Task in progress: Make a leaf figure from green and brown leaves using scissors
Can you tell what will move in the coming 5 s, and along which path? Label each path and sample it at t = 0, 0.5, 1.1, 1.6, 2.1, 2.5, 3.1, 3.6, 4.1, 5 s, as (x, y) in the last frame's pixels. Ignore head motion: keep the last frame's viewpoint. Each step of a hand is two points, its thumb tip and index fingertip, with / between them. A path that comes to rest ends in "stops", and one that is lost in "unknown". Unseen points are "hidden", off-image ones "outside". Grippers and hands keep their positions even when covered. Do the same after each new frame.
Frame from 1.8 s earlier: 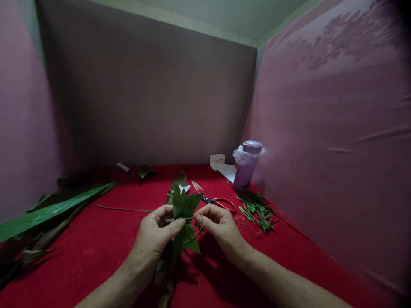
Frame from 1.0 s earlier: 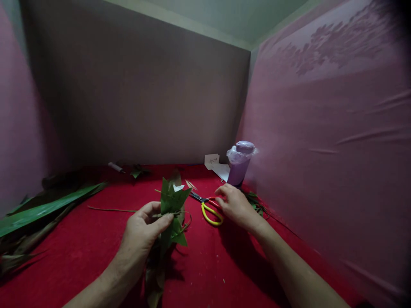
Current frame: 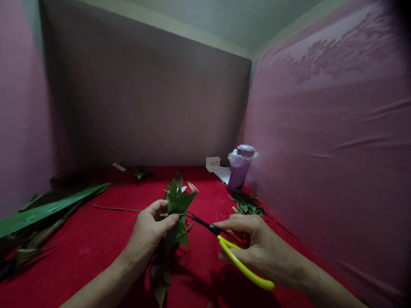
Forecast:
red and yellow handled scissors: (223, 239) (224, 241) (221, 240) (221, 241) (222, 242) (224, 245) (224, 243) (223, 242) (223, 243) (226, 222)
right hand: (221, 251)/(216, 245) (222, 250)/(222, 256) (221, 250)/(220, 255) (220, 252)/(221, 256) (220, 258)/(220, 258) (225, 285)/(215, 242) (223, 259)/(219, 252) (222, 254)/(215, 247) (226, 252)/(217, 246) (229, 226)/(224, 221)

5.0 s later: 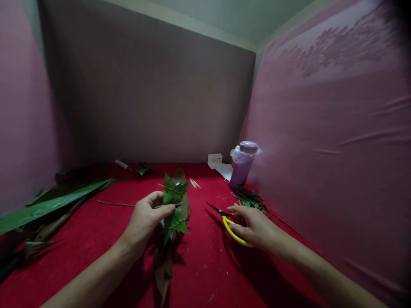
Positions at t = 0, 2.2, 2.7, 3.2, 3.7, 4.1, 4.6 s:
green leaf figure with looped stem: (174, 205) (159, 166) (165, 154) (164, 154) (168, 159) (173, 155) (170, 160)
red and yellow handled scissors: (227, 218) (207, 205) stops
left hand: (178, 206)/(176, 200) (157, 162)/(157, 165) (163, 153)/(162, 155) (162, 152)/(162, 154) (166, 158)/(167, 158) (174, 157)/(171, 156) (170, 163)/(167, 163)
right hand: (231, 222)/(225, 217) (182, 175)/(179, 173) (187, 176)/(184, 177) (187, 176)/(184, 177) (187, 171)/(184, 170) (184, 163)/(184, 160) (179, 160)/(177, 161)

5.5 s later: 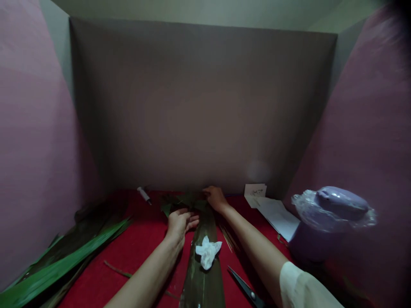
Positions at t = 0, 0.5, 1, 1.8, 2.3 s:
left hand: (189, 205)/(191, 205) (189, 205)/(190, 204) (190, 207)/(191, 206) (191, 220)/(190, 206) (186, 205)/(187, 200)
right hand: (202, 192)/(201, 188) (216, 193)/(217, 194) (218, 207)/(218, 209) (201, 195)/(201, 192) (213, 201)/(208, 200)

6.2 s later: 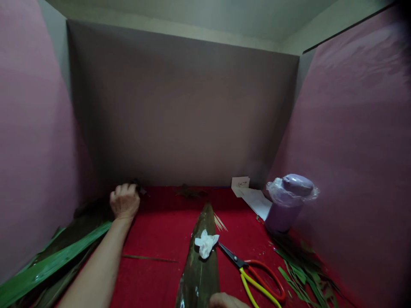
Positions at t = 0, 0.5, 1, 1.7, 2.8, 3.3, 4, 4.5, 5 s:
white plastic syringe: (143, 191) hidden hidden hidden hidden hidden (145, 199) (147, 196) (164, 197)

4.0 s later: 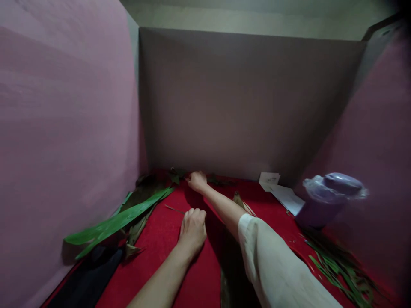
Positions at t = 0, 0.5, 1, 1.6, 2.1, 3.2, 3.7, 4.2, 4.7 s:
white plastic syringe: (186, 178) (187, 176) (203, 178) (284, 181) (295, 202) (361, 251) (355, 242) (379, 241) (347, 246)
left hand: (200, 220)/(205, 224) (201, 220)/(206, 223) (204, 218)/(206, 221) (206, 213)/(205, 217) (207, 213)/(205, 217) (208, 213)/(206, 216) (208, 213)/(206, 216) (209, 213)/(205, 216) (207, 212)/(204, 207)
right hand: (188, 180)/(190, 176) (192, 179)/(195, 175) (216, 182)/(218, 180) (301, 193)/(300, 198) (314, 215)/(314, 221) outside/(406, 283) (357, 252)/(358, 247) (369, 247)/(359, 249) (339, 255)/(328, 240)

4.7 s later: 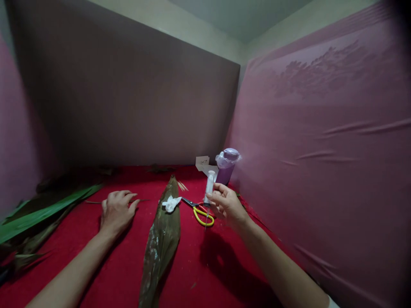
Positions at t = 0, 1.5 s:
white plastic syringe: (209, 187) (252, 212)
right hand: (208, 193)/(210, 189) (198, 210)/(196, 212)

